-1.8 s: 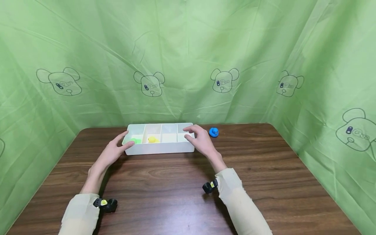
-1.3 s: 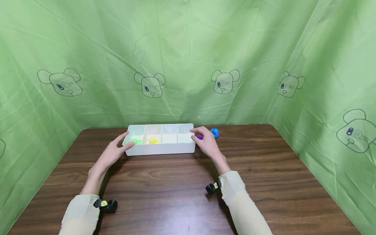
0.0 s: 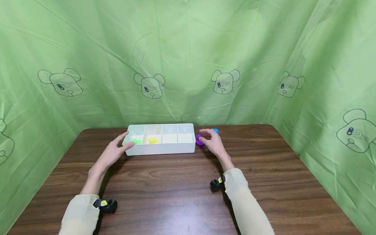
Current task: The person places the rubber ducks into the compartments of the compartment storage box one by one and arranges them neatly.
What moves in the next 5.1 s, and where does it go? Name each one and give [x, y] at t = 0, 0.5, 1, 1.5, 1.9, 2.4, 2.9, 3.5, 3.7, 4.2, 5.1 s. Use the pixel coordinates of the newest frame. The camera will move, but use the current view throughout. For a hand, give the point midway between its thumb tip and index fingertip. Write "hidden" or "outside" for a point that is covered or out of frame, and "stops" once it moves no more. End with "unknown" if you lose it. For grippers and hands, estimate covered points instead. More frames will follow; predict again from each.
purple rubber duck: [200, 140] [200, 140] [201, 139] [201, 139] [201, 138] [202, 135] [202, 134] [203, 132] [202, 131] [201, 130] [196, 131]
right hand: [199, 135] [198, 136] [198, 138] [199, 138] [199, 137] [200, 134] [201, 133] [201, 130] [201, 130] [199, 128] [194, 129]

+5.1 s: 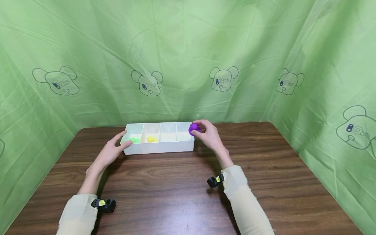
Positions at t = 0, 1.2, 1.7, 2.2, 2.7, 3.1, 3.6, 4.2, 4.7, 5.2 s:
purple rubber duck: [194, 129] [188, 131] [185, 132] [182, 134] [180, 136] [177, 135] [171, 133] [168, 131] [166, 132] [166, 134]
right hand: [192, 128] [185, 129] [183, 131] [178, 133] [177, 134] [173, 134] [168, 132] [164, 130] [163, 131] [162, 134]

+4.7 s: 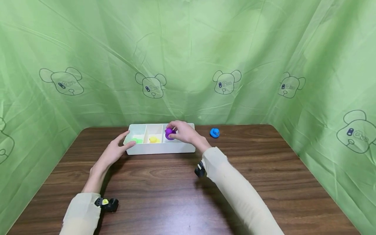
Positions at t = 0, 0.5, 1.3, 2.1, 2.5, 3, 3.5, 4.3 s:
right hand: [166, 133] [165, 136] [167, 141] [167, 139] [170, 137] [177, 136] [185, 135] [197, 133]

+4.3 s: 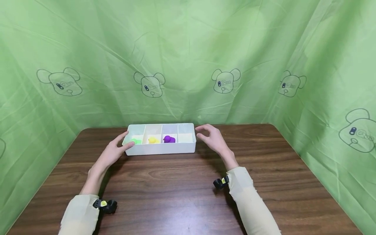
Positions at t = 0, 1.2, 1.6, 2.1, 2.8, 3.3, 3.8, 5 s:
right hand: [196, 132] [215, 129] [215, 131] [215, 132] [215, 131] [215, 131] [215, 129] [214, 124]

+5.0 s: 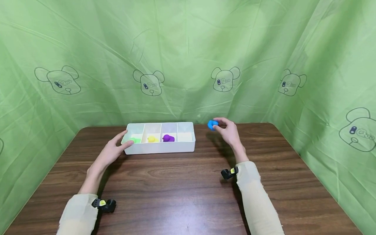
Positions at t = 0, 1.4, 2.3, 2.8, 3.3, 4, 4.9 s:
blue rubber duck: [213, 125] [208, 120] [207, 120] [203, 121] [195, 124] [186, 126] [184, 131]
right hand: [213, 123] [209, 118] [208, 117] [203, 119] [195, 123] [185, 125] [181, 130]

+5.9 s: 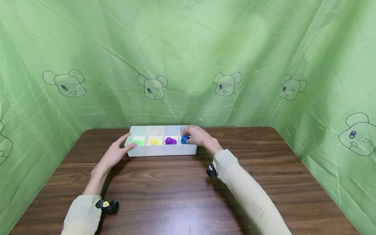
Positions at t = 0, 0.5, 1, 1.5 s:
right hand: [183, 140] [186, 135] [194, 134] [205, 137]

